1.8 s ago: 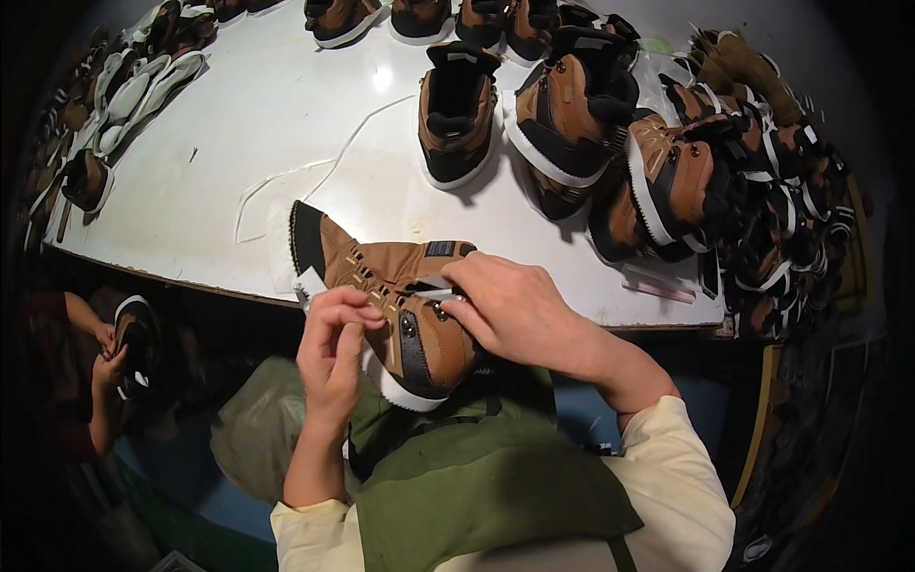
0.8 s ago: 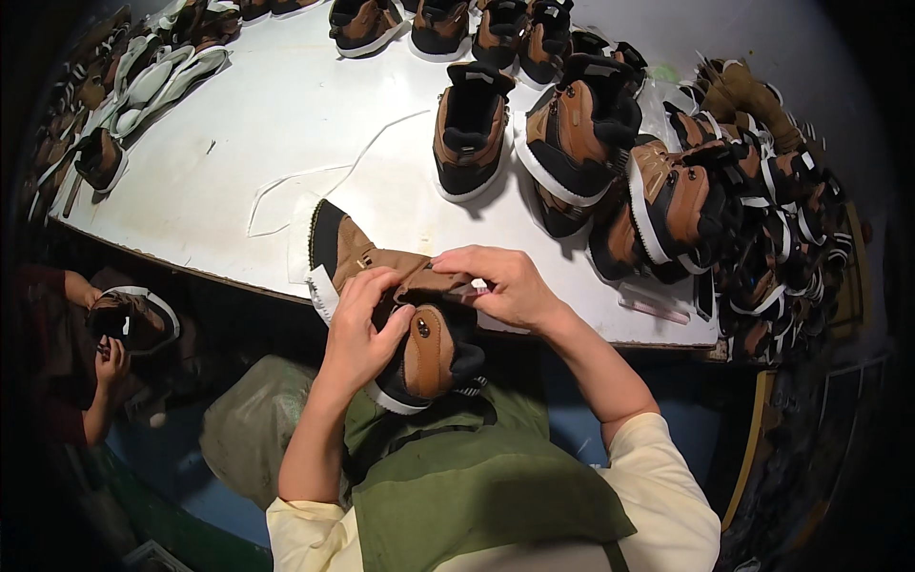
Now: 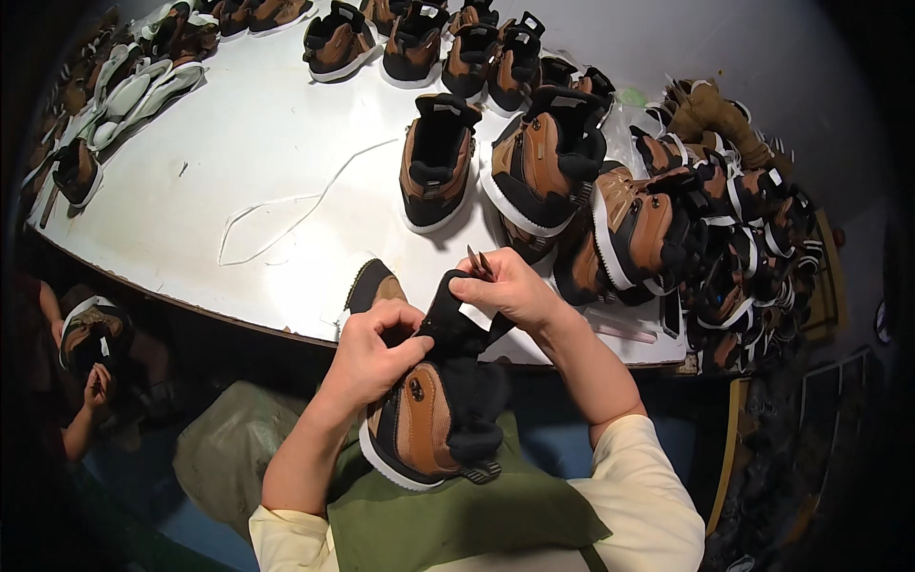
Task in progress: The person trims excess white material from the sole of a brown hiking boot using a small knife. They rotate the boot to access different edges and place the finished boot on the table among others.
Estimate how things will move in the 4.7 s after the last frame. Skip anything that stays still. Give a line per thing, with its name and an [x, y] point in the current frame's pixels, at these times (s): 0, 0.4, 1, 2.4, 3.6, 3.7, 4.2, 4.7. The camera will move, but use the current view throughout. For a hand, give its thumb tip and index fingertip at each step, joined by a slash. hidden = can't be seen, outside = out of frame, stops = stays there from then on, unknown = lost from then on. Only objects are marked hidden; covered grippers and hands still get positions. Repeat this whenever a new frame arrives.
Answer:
brown hiking boot: [422, 383] [420, 389] [413, 389] [415, 329] [415, 346] [414, 346] [415, 347] [420, 355]
small thread snips: [480, 266] [468, 265] [425, 257] [510, 350] [520, 376] [519, 373] [524, 374] [529, 381]
left hand: [424, 344]/[422, 334] [422, 348]/[420, 338] [403, 325]/[408, 324] [402, 410]/[402, 371] [261, 408]/[248, 386] [259, 410]/[234, 380] [317, 388]/[305, 364] [381, 379]/[391, 367]
right hand: [449, 286]/[456, 298] [439, 287]/[450, 294] [410, 284]/[410, 291] [475, 339]/[478, 330] [499, 363]/[499, 341] [498, 362]/[498, 340] [505, 363]/[502, 342] [510, 374]/[515, 352]

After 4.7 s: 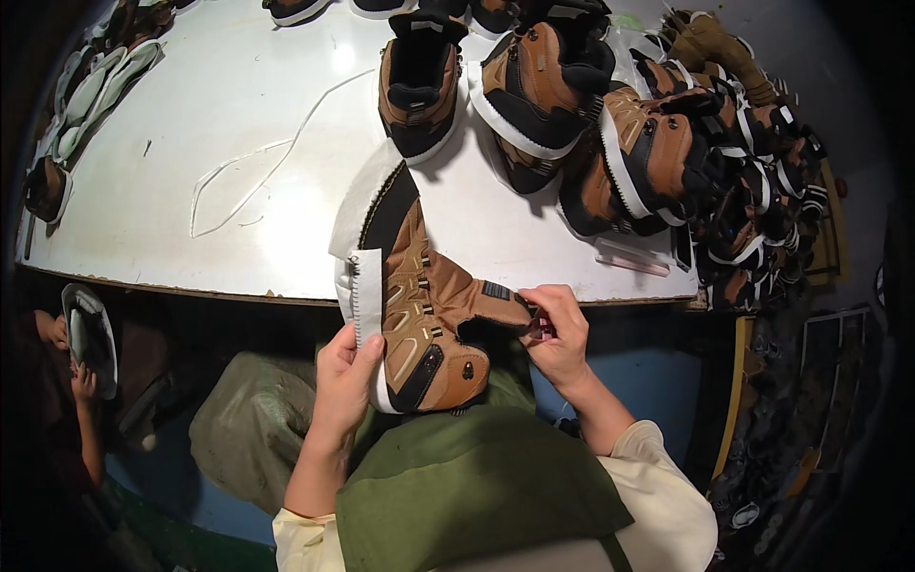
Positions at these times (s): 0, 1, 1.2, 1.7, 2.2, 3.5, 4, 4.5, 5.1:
brown hiking boot: [417, 303] [415, 305] [410, 305] [406, 310] [385, 303] [300, 312] [298, 322] [302, 323] [306, 316]
small thread snips: [542, 323] [496, 338] [499, 344] [499, 361] [491, 377] [389, 256] [396, 277] [405, 289] [411, 322]
left hand: [377, 336]/[388, 321] [372, 342]/[396, 323] [369, 341]/[393, 321] [363, 349]/[386, 328] [335, 351]/[357, 339] [244, 272]/[306, 248] [254, 281]/[313, 260] [263, 280]/[321, 263] [262, 276]/[315, 263]
right hand: [519, 316]/[524, 292] [464, 331]/[469, 355] [466, 338]/[474, 364] [465, 350]/[467, 377] [447, 367]/[462, 380] [353, 277]/[349, 269] [366, 295]/[351, 284] [359, 316]/[363, 292] [368, 345]/[378, 340]

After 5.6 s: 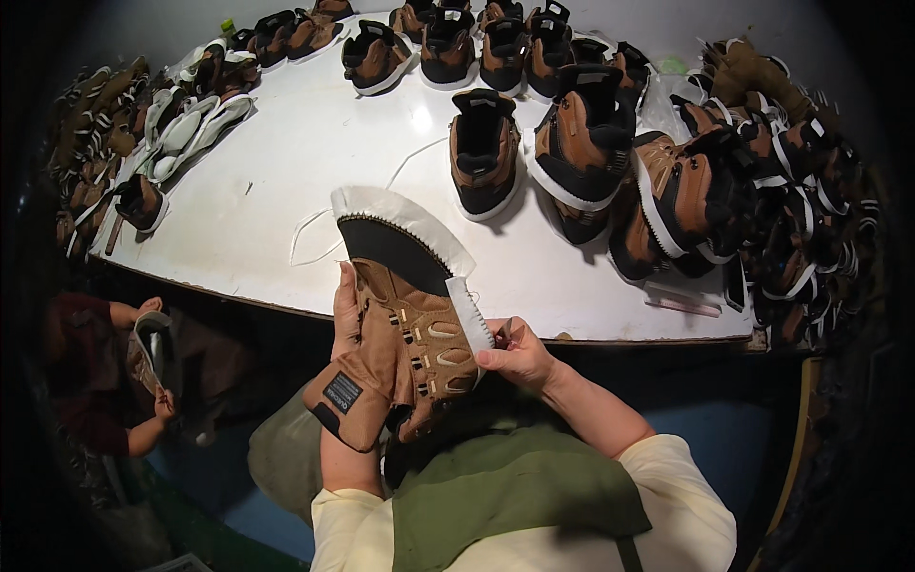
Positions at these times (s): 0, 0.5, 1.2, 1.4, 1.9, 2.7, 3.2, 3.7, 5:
brown hiking boot: [400, 326] [421, 320] [440, 316] [449, 308] [443, 288] [438, 275] [438, 275] [465, 286] [481, 287]
small thread snips: [499, 337] [520, 320] [539, 306] [544, 303] [530, 294] [535, 290] [499, 363] [564, 315] hidden
left hand: [343, 264]/[383, 262] [352, 252]/[389, 254] [378, 244]/[399, 265] [388, 244]/[406, 269] [365, 256]/[382, 246] [446, 361]/[442, 323] [438, 352]/[435, 321] [416, 328]/[407, 306] [423, 276]/[432, 269]
right hand: [472, 356]/[460, 350] [497, 337]/[474, 323] [508, 323]/[493, 307] [517, 322]/[495, 302] [503, 303]/[487, 289] [504, 291]/[510, 275] [502, 332]/[466, 312] [532, 304]/[522, 290] [556, 274]/[547, 262]

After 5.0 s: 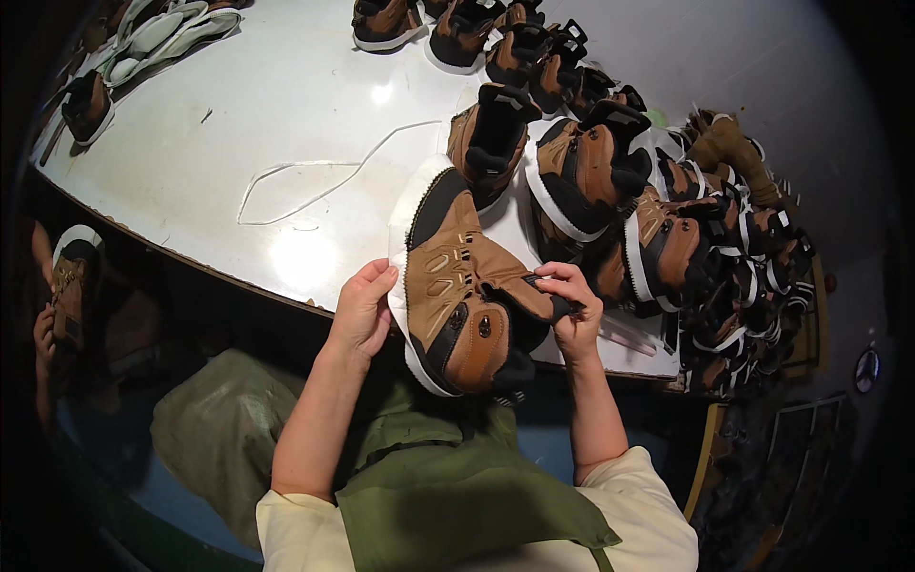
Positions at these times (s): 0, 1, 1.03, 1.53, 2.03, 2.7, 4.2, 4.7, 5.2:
brown hiking boot: [457, 293] [453, 298] [451, 299] [425, 310] [416, 288] [419, 276] [363, 155] [408, 147] [392, 146]
small thread snips: hidden [502, 400] [502, 401] [501, 385] [546, 284] [538, 255] [515, 299] [528, 275] [536, 282]
left hand: [392, 267]/[401, 261] [397, 306]/[392, 291] [395, 315]/[390, 302] [365, 344]/[378, 325] [345, 318]/[347, 270] [338, 308]/[338, 262] [308, 159]/[308, 149] [379, 207]/[380, 167] [383, 214]/[384, 188]
right hand: [539, 295]/[536, 283] [475, 389]/[488, 369] [474, 388]/[486, 369] [457, 379]/[474, 361] [477, 311]/[491, 291] [478, 287]/[487, 278] [513, 302]/[515, 296] [520, 285]/[533, 274] [523, 287]/[531, 278]

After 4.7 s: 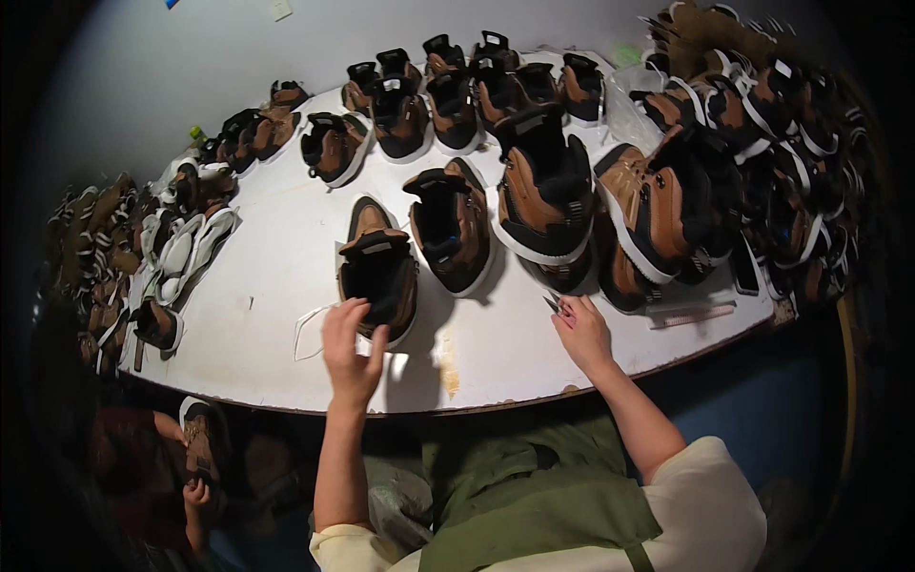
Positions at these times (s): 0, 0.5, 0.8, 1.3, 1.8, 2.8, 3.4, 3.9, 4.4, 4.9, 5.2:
brown hiking boot: [376, 275] [381, 267] [357, 273] [353, 255] [338, 239] [338, 239] [338, 239] [338, 239] [338, 239] [346, 235] [332, 250]
brown hiking boot: [453, 229] [453, 229] [453, 229] [453, 229] [448, 227] [430, 267] [408, 254] [408, 240] stops
small thread snips: [558, 306] [571, 307] [545, 306] [540, 309] [536, 303] [554, 302] [550, 328] [549, 334] [548, 321] [558, 313] [545, 316]
left hand: [381, 329]/[362, 304] [400, 324]/[384, 308] [375, 324]/[353, 314] [358, 291]/[343, 273] [441, 271]/[427, 240] [430, 317]/[396, 285] [405, 314]/[371, 283] [404, 313]/[370, 282] [355, 285]/[330, 256] [339, 279]/[319, 269] [336, 288]/[316, 275]
right hand: [555, 319]/[562, 303] [561, 317]/[565, 305] [547, 314]/[551, 303] [540, 318]/[545, 307] [537, 313]/[543, 302] [547, 312]/[556, 298] [544, 334]/[549, 319] [543, 339]/[544, 326] [543, 328]/[545, 317] [548, 322]/[552, 311] [538, 323]/[542, 314]

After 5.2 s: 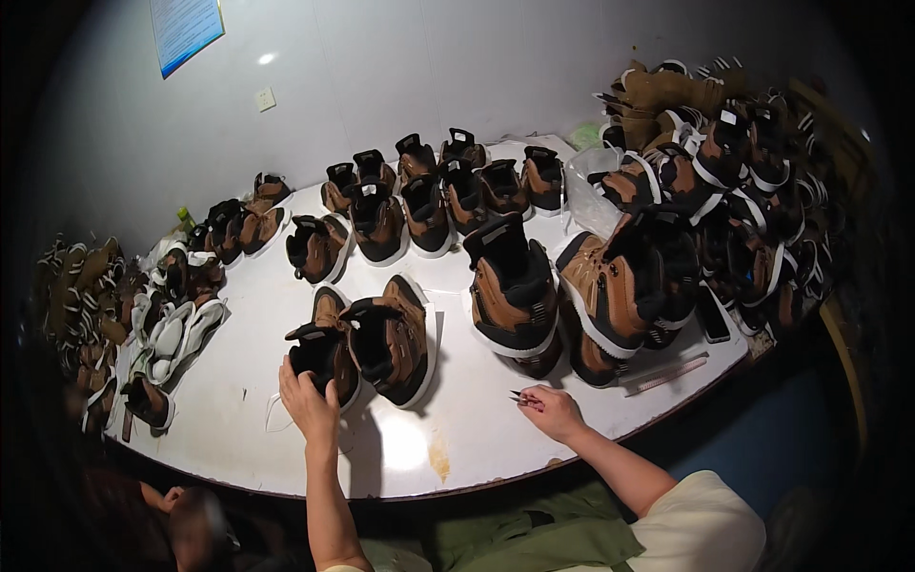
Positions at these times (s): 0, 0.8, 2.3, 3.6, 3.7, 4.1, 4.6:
brown hiking boot: [323, 347] [318, 339] [325, 321] stops
brown hiking boot: [392, 343] [391, 342] [397, 310] stops
small thread snips: [526, 399] [514, 407] [510, 417] [518, 412] stops
left hand: [329, 384]/[310, 372] [380, 390]/[354, 352] [394, 353]/[367, 335] [394, 343]/[369, 329] stops

